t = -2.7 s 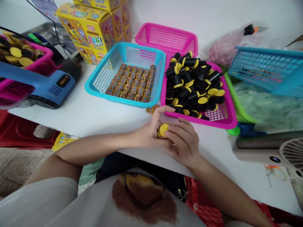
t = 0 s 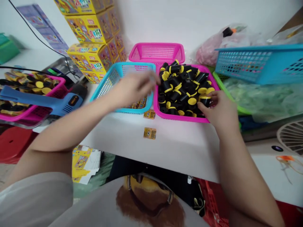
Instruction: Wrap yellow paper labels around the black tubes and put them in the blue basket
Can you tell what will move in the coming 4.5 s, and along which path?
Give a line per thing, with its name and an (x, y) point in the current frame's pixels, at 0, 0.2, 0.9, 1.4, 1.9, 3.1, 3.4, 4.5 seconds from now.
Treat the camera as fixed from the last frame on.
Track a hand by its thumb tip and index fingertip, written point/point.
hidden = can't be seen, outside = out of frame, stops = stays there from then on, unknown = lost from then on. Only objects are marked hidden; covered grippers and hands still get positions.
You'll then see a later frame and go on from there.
black tube with yellow cap: (205, 101) (205, 102) (207, 102) (171, 114) (164, 117) (161, 132) (158, 124) (152, 136)
yellow printed label: (150, 133) (150, 134) (162, 116) (164, 126) (156, 119) (157, 133) (154, 127) (149, 137)
left hand: (154, 89)/(157, 90) (152, 155)/(153, 139) (170, 120)/(168, 117) (159, 131)/(168, 109) (162, 130)/(161, 101) (169, 143)/(165, 108) (170, 135)/(162, 105) (171, 154)/(175, 122)
right hand: (197, 104)/(204, 98) (197, 105)/(204, 98) (200, 106)/(216, 90) (192, 114)/(181, 110) (177, 124)/(174, 112) (168, 136)/(162, 130) (161, 138)/(161, 119) (163, 146)/(159, 143)

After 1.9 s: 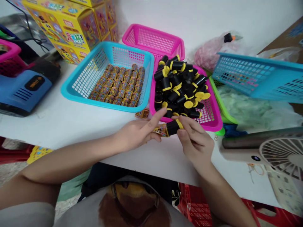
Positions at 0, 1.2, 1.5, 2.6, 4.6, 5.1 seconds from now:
black tube with yellow cap: (170, 128) (163, 143) (160, 133) (155, 145) hidden (130, 68)
yellow printed label: (160, 131) (158, 146) (157, 138) (151, 148) hidden (130, 70)
left hand: (157, 135)/(164, 103) (167, 154)/(162, 109) (169, 144)/(160, 105) (167, 166)/(174, 129) (144, 63)/(139, 62) (144, 178)/(146, 145)
right hand: (176, 131)/(176, 117) (166, 145)/(159, 137) (156, 146)/(161, 125) (158, 157)/(154, 152) (189, 116)/(186, 110) (196, 107)/(202, 101)

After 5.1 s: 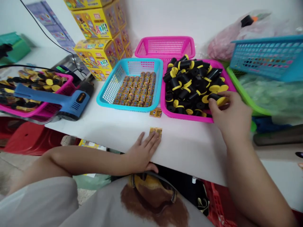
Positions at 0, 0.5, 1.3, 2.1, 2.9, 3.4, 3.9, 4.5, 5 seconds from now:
black tube with yellow cap: (217, 99) (222, 97) (188, 123) (167, 127) (164, 131) (164, 132) (160, 135) (139, 67) (138, 71)
yellow printed label: (155, 132) (159, 133) (169, 134) (165, 129) (164, 134) (164, 134) (159, 137) (139, 69) (138, 73)
left hand: (161, 171)/(161, 141) (155, 147)/(163, 143) (167, 135)/(167, 109) (171, 138)/(162, 107) (175, 142)/(170, 121) (175, 144)/(172, 120) (173, 154)/(175, 122) (149, 75)/(143, 68) (144, 70)/(140, 70)
right hand: (210, 101)/(217, 95) (212, 101)/(225, 90) (195, 123)/(189, 114) (169, 131)/(174, 121) (161, 139)/(160, 126) (160, 143)/(159, 128) (162, 148)/(156, 143) (202, 104)/(211, 90) (196, 109)/(197, 98)

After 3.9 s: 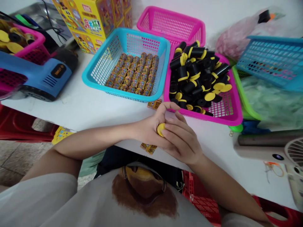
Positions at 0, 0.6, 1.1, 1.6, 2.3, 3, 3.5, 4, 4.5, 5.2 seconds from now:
black tube with yellow cap: (161, 130) (148, 37) (142, 47) (139, 53) stops
black tube with yellow cap: hidden hidden hidden (219, 99) (232, 97) (225, 107) (194, 120) (183, 120) (171, 119) (173, 121)
yellow printed label: (158, 131) (144, 43) (142, 49) (141, 55) stops
yellow printed label: (149, 148) (149, 148) (149, 148) (149, 148) (159, 138) (169, 113) (169, 120) (167, 119) (166, 120) (169, 124)
left hand: (175, 152)/(181, 117) (158, 53)/(151, 42) (145, 50)/(140, 49) (156, 25)/(155, 12) (146, 143)/(165, 141) (184, 115)/(172, 116) (173, 120)/(173, 119) (174, 127)/(182, 108) (173, 130)/(183, 109) (182, 133)/(178, 108)
right hand: (162, 144)/(158, 140) (205, 101)/(216, 87) (196, 105)/(199, 93) (205, 102)/(207, 94) (219, 99)/(222, 85) (208, 111)/(219, 101) (194, 126)/(191, 114) (180, 127)/(184, 113) (173, 124)/(176, 114) (167, 129)/(174, 115)

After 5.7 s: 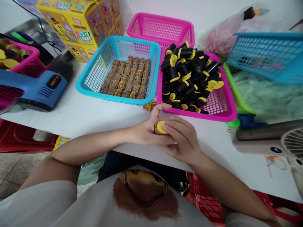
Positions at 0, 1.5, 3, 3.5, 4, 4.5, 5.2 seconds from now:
black tube with yellow cap: (161, 128) hidden (124, 57) stops
black tube with yellow cap: hidden (201, 101) (184, 117) (167, 122) (162, 118) (162, 123) (160, 131)
yellow printed label: (158, 130) hidden (127, 60) stops
yellow printed label: (156, 131) (156, 131) (163, 122) (160, 122) (159, 119) (161, 126) (157, 133)
right hand: (159, 140)/(160, 129) (191, 101)/(195, 98) (188, 122)/(187, 111) (171, 129)/(172, 113) (164, 128)/(167, 118) (160, 133)/(161, 118) (165, 142)/(156, 136)

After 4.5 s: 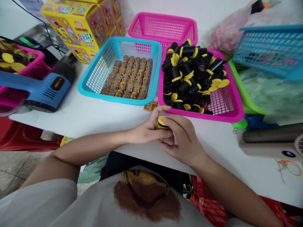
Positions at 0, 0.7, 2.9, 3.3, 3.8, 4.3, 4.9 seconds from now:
black tube with yellow cap: (163, 124) (160, 132) (119, 58) stops
black tube with yellow cap: hidden hidden (182, 98) (179, 98) (189, 93) (204, 103) (198, 113)
yellow printed label: (161, 127) (157, 134) (119, 60) stops
yellow printed label: (151, 107) (151, 107) (151, 107) (154, 103) (151, 142) (151, 127) (164, 121)
left hand: (173, 134)/(174, 109) (172, 149)/(175, 116) (146, 121)/(145, 124) (151, 113)/(156, 104) (151, 159)/(155, 146) (145, 133)/(150, 130) (170, 120)/(163, 126)
right hand: (161, 134)/(161, 119) (165, 144)/(156, 138) (174, 98)/(175, 97) (174, 95)/(171, 94) (191, 97)/(192, 84) (202, 107)/(206, 92) (201, 115)/(200, 98)

